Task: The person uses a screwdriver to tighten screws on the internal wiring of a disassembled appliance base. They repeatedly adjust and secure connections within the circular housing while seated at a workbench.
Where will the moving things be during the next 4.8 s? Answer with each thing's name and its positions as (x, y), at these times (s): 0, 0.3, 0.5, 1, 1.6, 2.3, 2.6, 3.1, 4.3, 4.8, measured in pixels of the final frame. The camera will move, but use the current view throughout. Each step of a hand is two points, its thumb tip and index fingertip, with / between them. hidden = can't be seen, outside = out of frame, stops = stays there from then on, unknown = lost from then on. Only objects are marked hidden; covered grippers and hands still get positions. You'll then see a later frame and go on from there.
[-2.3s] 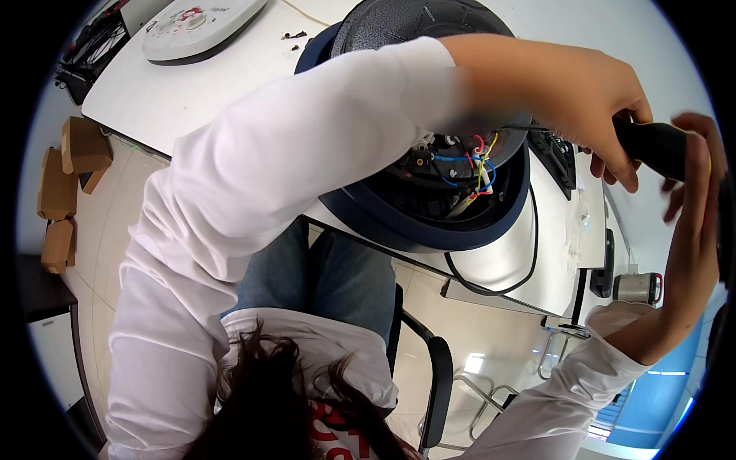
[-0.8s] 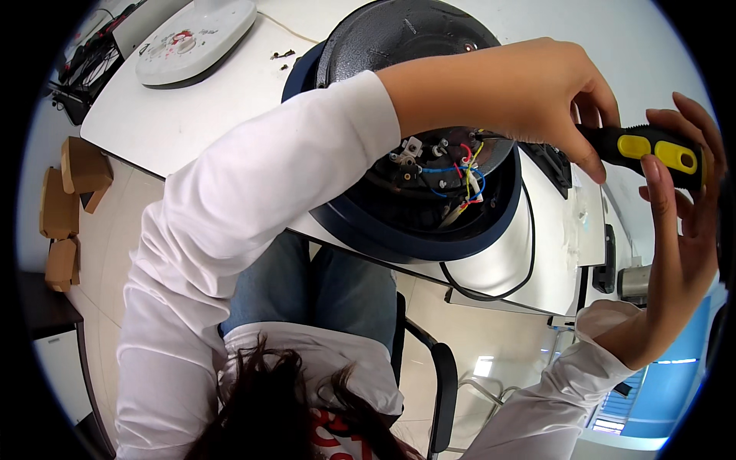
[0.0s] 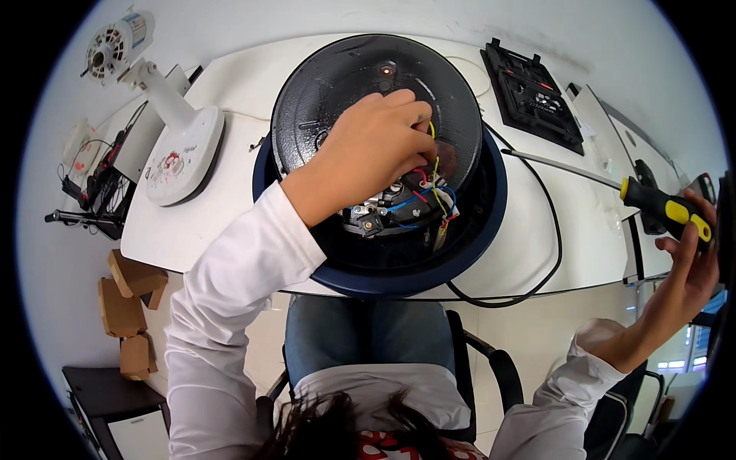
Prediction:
black and yellow screwdriver: (627, 190) (617, 221) (608, 222) (603, 228) (598, 228) (591, 226) (583, 222) (558, 208) (568, 203) (560, 194)
left hand: (420, 165)/(428, 156) (418, 162)/(424, 155) (415, 161)/(421, 154) (415, 162)/(428, 149) (404, 159)/(424, 149) (404, 157)/(425, 146) (405, 157)/(430, 140) (404, 158)/(427, 137) (413, 148)/(431, 134) (418, 129)/(437, 113)
right hand: (690, 221)/(701, 197) (676, 250)/(689, 228) (665, 247)/(674, 226) (661, 250)/(670, 231) (656, 246)/(662, 229) (649, 244)/(655, 228) (645, 243)/(653, 223) (627, 243)/(643, 212) (633, 261)/(657, 236) (629, 247)/(654, 222)

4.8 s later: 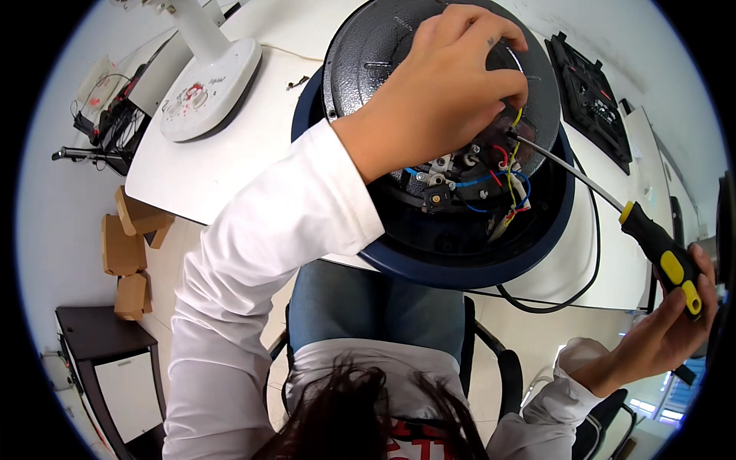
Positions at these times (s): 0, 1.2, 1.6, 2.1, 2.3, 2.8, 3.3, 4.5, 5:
black and yellow screwdriver: (628, 214) (635, 204) (638, 198) (629, 189) (622, 174) (606, 167) (613, 174) (612, 174) (623, 179)
left hand: (504, 100)/(531, 89) (495, 115)/(505, 122) (495, 116)/(508, 122) (495, 114)/(509, 120) (497, 116)/(510, 120) (494, 116)/(507, 122) (498, 102)/(504, 113) (501, 117)/(524, 128) (490, 105)/(512, 118)

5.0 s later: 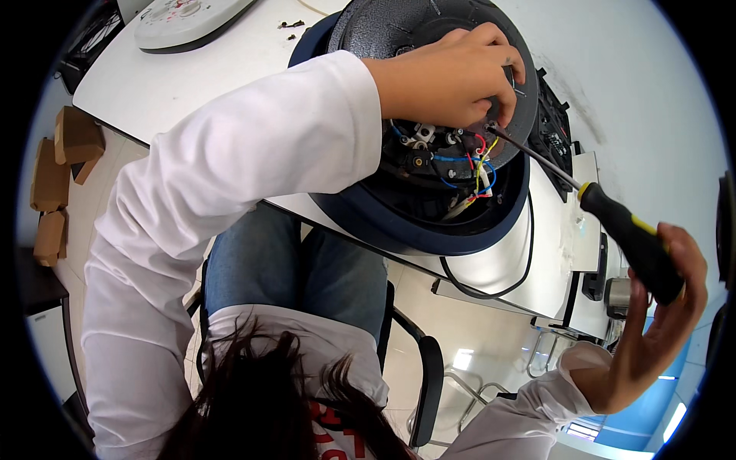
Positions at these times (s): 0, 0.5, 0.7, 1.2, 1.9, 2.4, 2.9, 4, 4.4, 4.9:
black and yellow screwdriver: (584, 192) (580, 204) (581, 203) (583, 205) (583, 212) (578, 218) (571, 226) (562, 231) (572, 238) (573, 259)
left hand: (478, 103)/(493, 120) (474, 112)/(492, 125) (474, 110)/(491, 123) (475, 113)/(491, 124) (475, 115)/(489, 123) (474, 115)/(488, 124) (474, 116)/(489, 125) (472, 115)/(486, 125) (477, 120)/(488, 125) (479, 131)/(482, 126)
right hand: (639, 275)/(667, 233) (645, 268)/(654, 234) (619, 290)/(648, 248) (630, 284)/(646, 249) (622, 286)/(642, 248) (618, 272)/(630, 242) (586, 295)/(612, 263) (580, 284)/(589, 249) (589, 294)/(597, 257) (583, 308)/(596, 276)

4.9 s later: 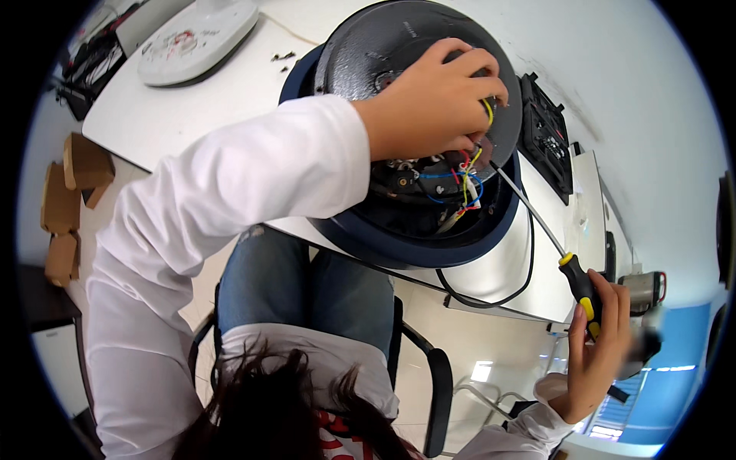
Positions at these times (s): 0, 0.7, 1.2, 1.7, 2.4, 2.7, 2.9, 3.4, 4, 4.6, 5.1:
black and yellow screwdriver: (567, 260) (544, 270) (535, 240) (528, 238) (568, 226) (564, 192) (552, 151) (539, 140) (507, 135) (568, 229) (570, 258)
small metal screw: hidden hidden (461, 136) (454, 136) (467, 131) (487, 166) (484, 155) (478, 175) (466, 182) (325, 97) (266, 72)
left hand: (461, 143)/(463, 138) (445, 136)/(458, 132) (440, 130)/(453, 127) (438, 124)/(452, 123) (455, 128)/(470, 121) (477, 173)/(495, 158) (472, 165)/(489, 148) (455, 175)/(474, 159) (441, 186)/(458, 169) (257, 83)/(256, 79) (242, 90)/(240, 75)
right hand: (581, 308)/(592, 274) (559, 312)/(571, 288) (550, 283)/(558, 262) (545, 281)/(552, 260) (571, 276)/(557, 251) (541, 242)/(533, 208) (519, 193)/(523, 177) (499, 185)/(516, 167) (469, 186)/(497, 163) (539, 254)/(558, 231) (546, 282)/(562, 260)

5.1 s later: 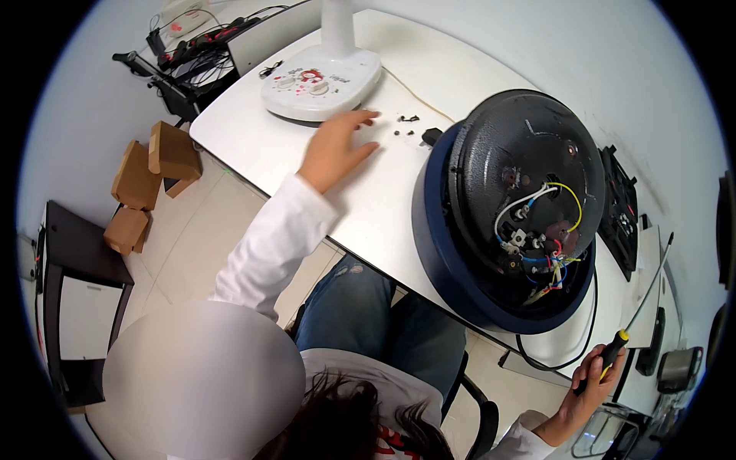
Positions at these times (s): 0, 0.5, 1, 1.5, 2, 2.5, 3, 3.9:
black and yellow screwdriver: (622, 336) (610, 340) (630, 349) (622, 325) (618, 313) stops
left hand: (373, 144)/(370, 128) (267, 218)/(265, 192) (445, 286)/(453, 256) (447, 302)/(453, 265) stops
right hand: (599, 354)/(615, 336) (594, 382)/(621, 361) (656, 412)/(674, 378) (661, 411)/(655, 391) (667, 383)/(656, 369) (663, 388)/(655, 374) (663, 388)/(654, 373) (653, 403)/(656, 369)

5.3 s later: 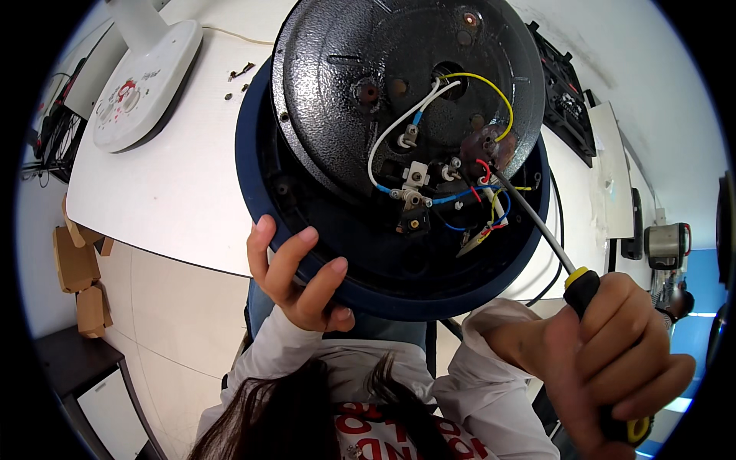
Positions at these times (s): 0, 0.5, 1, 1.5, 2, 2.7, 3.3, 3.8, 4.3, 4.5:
black and yellow screwdriver: (576, 277) (610, 246) (616, 229) (610, 249) (619, 224) (620, 238) (607, 238) (625, 205) (599, 220) (619, 205)
right hand: outside/(624, 412) (652, 432)/(688, 332) unknown

